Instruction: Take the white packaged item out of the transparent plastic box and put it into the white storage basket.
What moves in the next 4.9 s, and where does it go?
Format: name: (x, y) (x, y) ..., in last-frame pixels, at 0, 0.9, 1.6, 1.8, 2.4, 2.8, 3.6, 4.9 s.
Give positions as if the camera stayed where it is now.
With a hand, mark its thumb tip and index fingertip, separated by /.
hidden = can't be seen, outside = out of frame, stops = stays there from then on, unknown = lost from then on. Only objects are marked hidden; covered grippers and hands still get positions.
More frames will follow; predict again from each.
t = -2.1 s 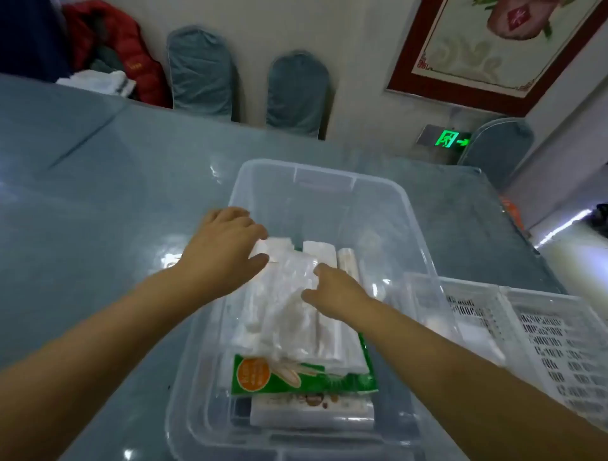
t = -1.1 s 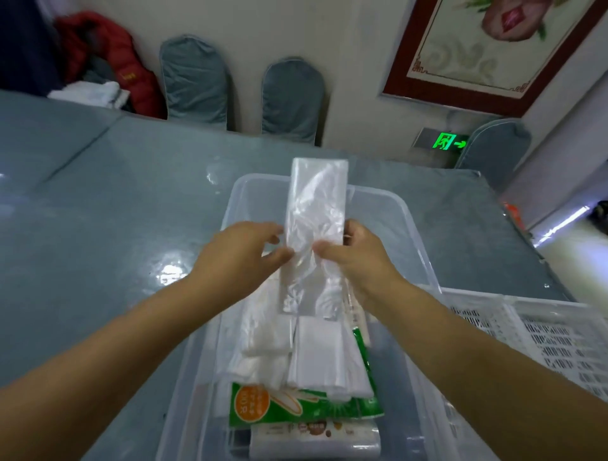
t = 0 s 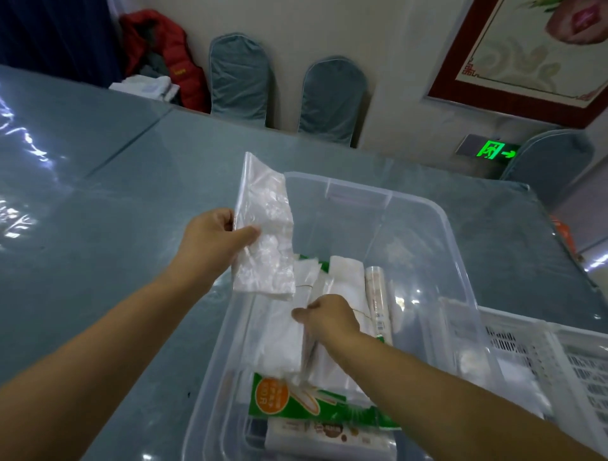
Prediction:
folded clear plastic bags: (265, 226) (273, 230) (555, 267) outside (602, 390) outside outside outside
banded bundle of clear plastic bags: (290, 318) (289, 324) outside outside outside outside outside outside
left hand: (255, 231)/(252, 230) (260, 231)/(253, 236) (599, 293)/(590, 287) outside outside outside outside outside
right hand: (290, 312)/(300, 319) (284, 319)/(306, 309) outside outside outside outside outside outside

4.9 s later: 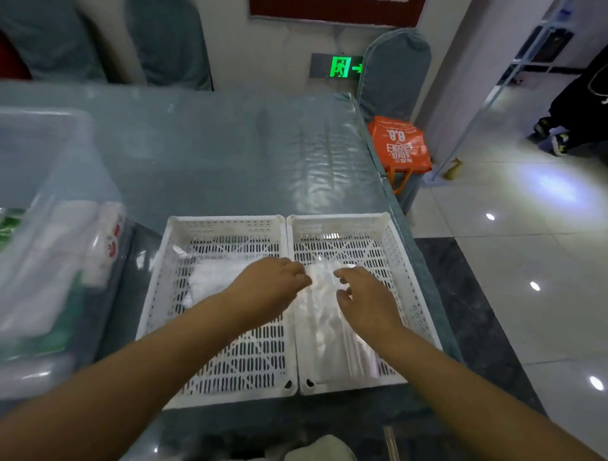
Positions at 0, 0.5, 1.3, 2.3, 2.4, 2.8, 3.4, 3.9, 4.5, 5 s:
folded clear plastic bags: (318, 323) (326, 288) (326, 288) (326, 288) (326, 288) (326, 288) (326, 288) (326, 288) (326, 288) (329, 325)
banded bundle of clear plastic bags: (348, 328) hidden hidden (346, 298) (346, 298) (346, 298) (346, 298) (346, 298) (346, 298) (352, 332)
banded bundle of white plastic bags: (47, 266) (47, 266) (40, 268) (26, 166) (23, 163) (18, 165) outside (62, 146) (442, 243) (442, 277)
banded bundle of white plastic bags: (32, 292) (32, 292) (32, 292) (26, 274) (31, 274) (7, 261) outside outside (413, 247) (420, 279)
left hand: (292, 291)/(310, 279) outside outside (24, 267)/(6, 245) (31, 269)/(9, 249) (7, 253)/outside outside outside (355, 289)/(359, 262) (355, 320)/(374, 314)
right hand: (339, 288)/(333, 269) (65, 202)/(45, 194) outside/(32, 234) outside outside outside outside outside/(15, 134) (418, 249)/(444, 236) (424, 281)/(445, 270)

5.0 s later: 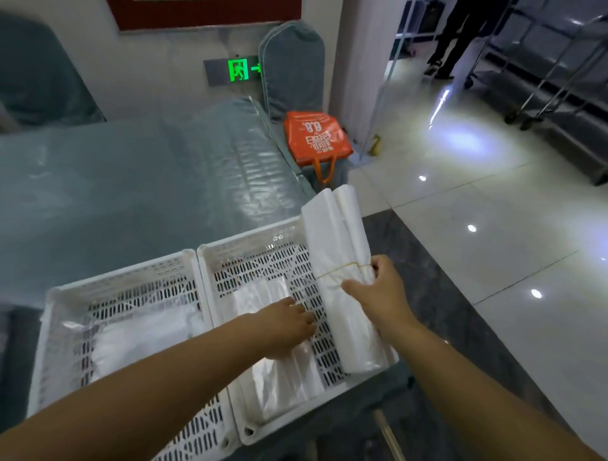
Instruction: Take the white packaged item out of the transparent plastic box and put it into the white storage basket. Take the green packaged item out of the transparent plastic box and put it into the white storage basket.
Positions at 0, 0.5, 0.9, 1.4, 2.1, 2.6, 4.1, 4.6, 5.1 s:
banded bundle of clear plastic bags: (293, 352) (285, 351) (287, 353) (293, 350) (286, 344) (287, 341) hidden hidden hidden
banded bundle of white plastic bags: (361, 271) (307, 287) (309, 285) (318, 285) (321, 295) (280, 303) stops
banded bundle of white plastic bags: (340, 280) (296, 295) (295, 300) (300, 301) (302, 301) (299, 296) stops
left hand: (290, 340)/(310, 325) (284, 329)/(298, 322) (284, 331)/(301, 315) (290, 335)/(330, 307) (265, 345)/(273, 310) (251, 361)/(272, 332) outside outside outside
right hand: (342, 282)/(359, 265) (301, 303)/(314, 288) (309, 295)/(314, 297) (331, 299)/(332, 283) (288, 324)/(301, 325) (281, 322)/(288, 308) outside outside outside

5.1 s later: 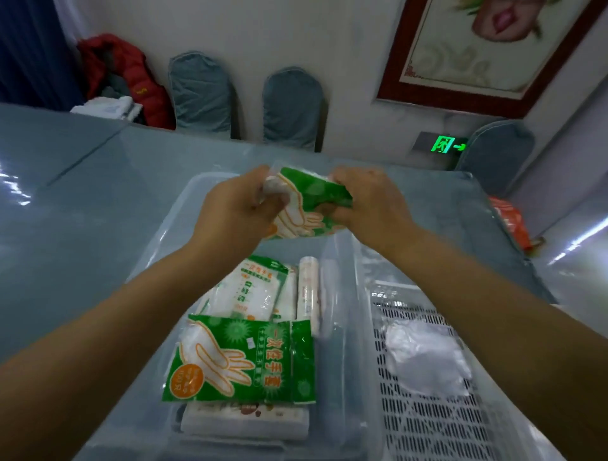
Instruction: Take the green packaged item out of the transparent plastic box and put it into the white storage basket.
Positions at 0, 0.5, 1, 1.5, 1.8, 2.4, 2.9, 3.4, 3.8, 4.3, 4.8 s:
green pack of disposable gloves: (304, 204) (452, 298) (452, 415) (438, 434) (449, 434) (448, 431) (448, 431) (448, 431) (448, 431) (448, 431) hidden
green pack of disposable gloves: (242, 361) (242, 361) (242, 361) (242, 361) (242, 361) (242, 361) (237, 366) (246, 303) (454, 256) (514, 397) (484, 434)
left hand: (285, 193)/(286, 194) (439, 276)/(440, 274) (421, 371)/(424, 344) (408, 406)/(408, 380) (414, 398)/(426, 362) (240, 307)/(246, 286) (156, 342)/(163, 315) (195, 296)/(203, 248) (385, 235)/(387, 211) (452, 369)/(456, 356) (421, 397)/(421, 393)
right hand: (318, 210)/(332, 196) (470, 293)/(477, 277) (453, 408)/(458, 390) (443, 420)/(447, 393) (449, 398)/(452, 376) (360, 277)/(362, 283) (242, 367)/(243, 323) (246, 290)/(253, 274) (433, 238)/(438, 224) (489, 382)/(494, 372) (447, 370)/(452, 379)

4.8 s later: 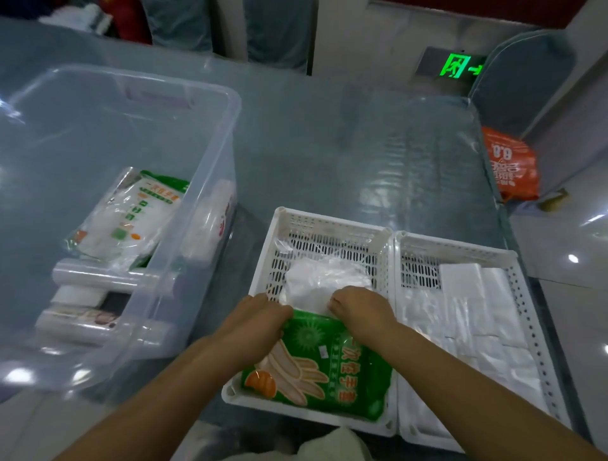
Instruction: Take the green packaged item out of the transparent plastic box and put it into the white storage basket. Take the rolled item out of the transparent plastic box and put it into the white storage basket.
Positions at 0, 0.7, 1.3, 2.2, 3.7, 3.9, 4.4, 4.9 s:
green pack of disposable gloves: (318, 366) (321, 358) (317, 319) stops
loose stack of clear plastic gloves: (325, 283) (325, 283) (317, 282) (305, 328) (317, 362) stops
plain white plastic roll: (112, 278) (112, 278) (112, 278) (112, 278) (112, 278) (112, 278) (97, 275) (52, 203)
left hand: (281, 326)/(286, 323) (285, 318)/(299, 275) (286, 321)/(295, 295) (271, 258)/(271, 231) (15, 188)/(41, 161) outside outside outside
right hand: (329, 303)/(336, 313) (326, 306)/(332, 305) (331, 301)/(336, 266) (322, 329)/(321, 319) (111, 178)/(128, 173) (63, 209)/(84, 205) (134, 298)/(121, 261) (90, 214)/(89, 179)

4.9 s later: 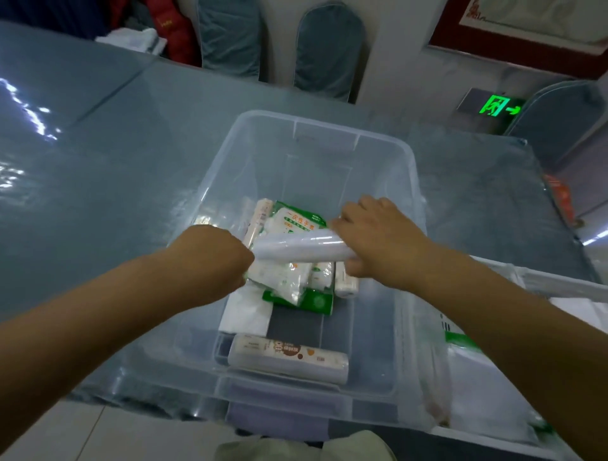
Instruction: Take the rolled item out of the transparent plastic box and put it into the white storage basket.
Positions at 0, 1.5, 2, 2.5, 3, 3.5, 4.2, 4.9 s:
plain white plastic roll: (302, 247) (465, 303) (443, 315) (444, 322) stops
roll with printed label: (289, 359) (522, 224) (563, 248) (504, 291) (510, 302) (529, 300) (533, 267) (533, 267)
roll with printed label: (346, 278) (346, 278) (346, 278) (346, 278) (346, 278) (346, 278) (346, 278) (359, 234)
left hand: (246, 272)/(236, 264) (468, 252)/(472, 205) (511, 260)/(508, 232) (473, 297)/(466, 279) (475, 297)/(469, 288) (519, 251)/(520, 226) (351, 255)/(348, 243) (369, 243)/(356, 240)
right hand: (345, 259)/(333, 226) (503, 318)/(500, 296) (502, 328)/(493, 311) (521, 344)/(517, 328) (517, 319)/(510, 302) (517, 289)/(510, 281) (447, 208)/(433, 205) (431, 212)/(421, 211)

